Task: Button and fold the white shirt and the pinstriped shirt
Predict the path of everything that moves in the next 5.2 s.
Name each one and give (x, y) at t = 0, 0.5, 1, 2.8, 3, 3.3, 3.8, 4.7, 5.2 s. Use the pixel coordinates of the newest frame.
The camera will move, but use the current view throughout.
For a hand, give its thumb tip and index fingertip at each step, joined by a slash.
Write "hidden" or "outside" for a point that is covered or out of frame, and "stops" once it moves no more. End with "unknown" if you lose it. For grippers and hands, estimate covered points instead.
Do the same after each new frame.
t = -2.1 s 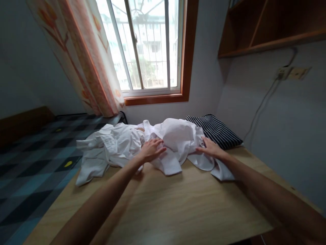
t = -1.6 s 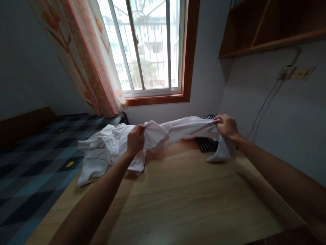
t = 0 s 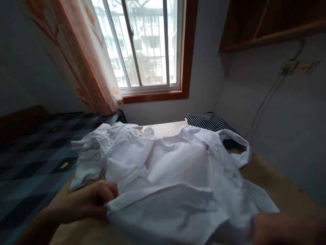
white long-sleeved shirt: (178, 178) (178, 180) (174, 171) hidden (173, 172) (173, 172) (176, 174) (178, 157) (176, 160)
left hand: (116, 209)/(110, 212) (156, 137)/(147, 133) (144, 122)/(143, 112) unknown

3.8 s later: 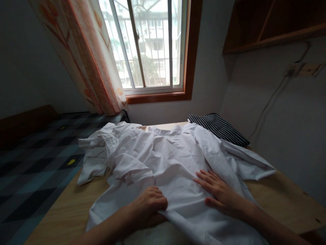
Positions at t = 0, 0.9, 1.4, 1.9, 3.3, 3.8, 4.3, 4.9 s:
white long-sleeved shirt: (178, 174) (181, 156) (178, 160) (175, 180) (177, 167) (175, 168) (175, 166) (174, 171)
left hand: (171, 219)/(161, 216) (142, 150)/(139, 155) (140, 207)/(144, 194) unknown
right hand: (203, 203)/(194, 182) (225, 182)/(224, 187) (257, 150)/(257, 154) (260, 207)/(237, 193) (198, 121)/(199, 121) (196, 127)/(196, 127) (198, 121)/(196, 118) (205, 123)/(201, 124)

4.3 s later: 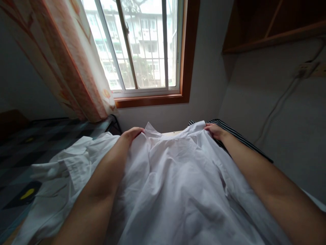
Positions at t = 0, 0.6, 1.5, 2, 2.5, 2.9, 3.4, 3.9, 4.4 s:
white long-sleeved shirt: (176, 191) (175, 196) (186, 224) outside (210, 234) (211, 227) (203, 230) (200, 229) (189, 218)
left hand: (146, 133)/(147, 134) (135, 134)/(138, 135) (77, 208)/(73, 210) (133, 214)/(132, 194) (161, 200)/(163, 186) (147, 194)/(141, 173) (117, 180)/(116, 183) (71, 206)/(75, 195) (116, 154)/(115, 149)
right hand: (203, 131)/(200, 128) (211, 133)/(206, 134) outside unknown

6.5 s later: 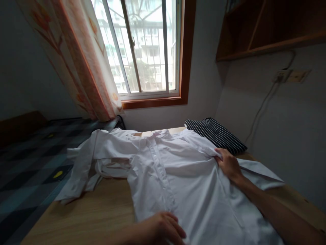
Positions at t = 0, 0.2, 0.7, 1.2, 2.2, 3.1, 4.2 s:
white long-sleeved shirt: (188, 184) (186, 186) (187, 189) (191, 196) (190, 196) (179, 192) (167, 188)
left hand: outside (150, 235)/(154, 233) (170, 225)/(172, 217) (222, 166)/(220, 158) (215, 162)/(223, 157) (187, 159)/(178, 162) (175, 166)/(172, 156)
right hand: (216, 156)/(214, 150) (217, 154)/(215, 150) (224, 160)/(225, 153) (238, 186)/(233, 174) (241, 123)/(244, 133) (213, 198)/(209, 179) (188, 244)/(181, 230)

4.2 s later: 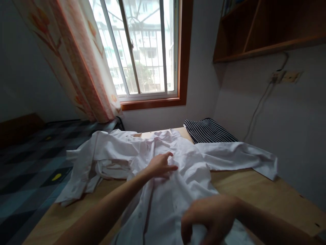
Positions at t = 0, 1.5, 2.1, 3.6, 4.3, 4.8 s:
white long-sleeved shirt: (168, 187) (168, 179) (168, 176) (170, 177) (173, 177) (171, 179)
left hand: (175, 166)/(172, 156) (148, 129)/(147, 130) (143, 128)/(144, 128) (147, 133)/(148, 128) (141, 134)/(142, 131) (161, 132)/(159, 129)
right hand: (190, 240)/(183, 228) (175, 139)/(178, 138) unknown

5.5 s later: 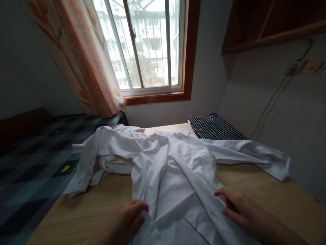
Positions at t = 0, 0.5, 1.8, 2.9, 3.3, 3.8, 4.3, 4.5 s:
white long-sleeved shirt: (176, 180) (178, 185) (188, 191) (174, 180) (175, 178) (175, 178) (177, 178) (178, 175)
left hand: (140, 219)/(146, 211) (182, 239)/(186, 215) (177, 195)/(180, 176) (158, 140)/(160, 136) (167, 139)/(169, 130) (167, 138)/(170, 137) (173, 137)/(173, 137) (173, 137)/(172, 137)
right hand: (224, 210)/(215, 197) (212, 234)/(203, 202) unknown

